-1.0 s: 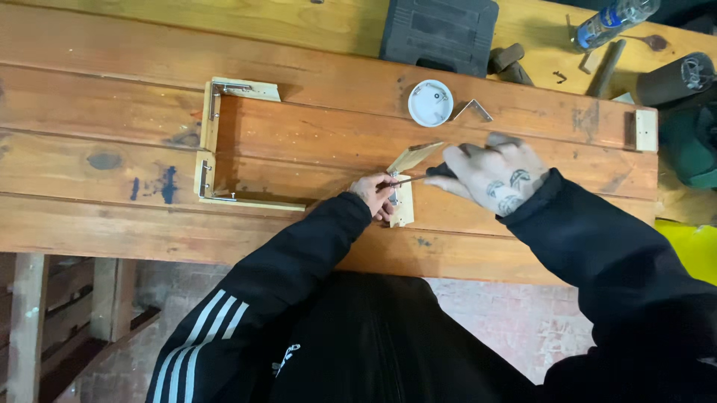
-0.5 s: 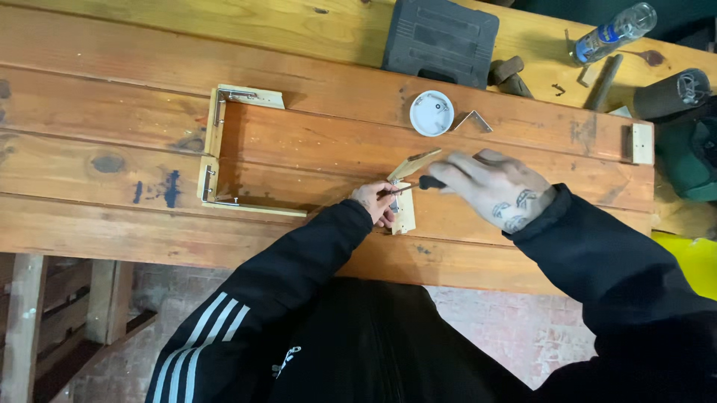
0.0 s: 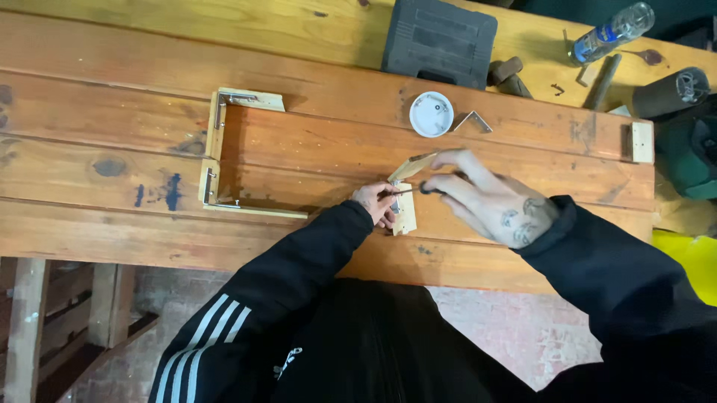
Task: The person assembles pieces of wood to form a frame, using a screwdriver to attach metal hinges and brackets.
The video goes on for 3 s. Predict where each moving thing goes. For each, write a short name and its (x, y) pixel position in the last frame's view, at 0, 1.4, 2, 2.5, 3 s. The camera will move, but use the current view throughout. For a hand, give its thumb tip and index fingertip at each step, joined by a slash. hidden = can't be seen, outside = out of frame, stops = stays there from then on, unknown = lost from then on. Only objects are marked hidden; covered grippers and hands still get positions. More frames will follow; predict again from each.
green and black screwdriver: (426, 187) (429, 194) (525, 201) (494, 188) hidden
left hand: (394, 199)/(399, 191) (393, 198)/(399, 189) (391, 196)/(400, 194) (390, 196)/(398, 188) (389, 192)/(385, 185)
right hand: (448, 200)/(431, 184) (434, 199)/(455, 186) (555, 211)/(560, 200) (513, 192)/(521, 178) (379, 173)/(386, 174)

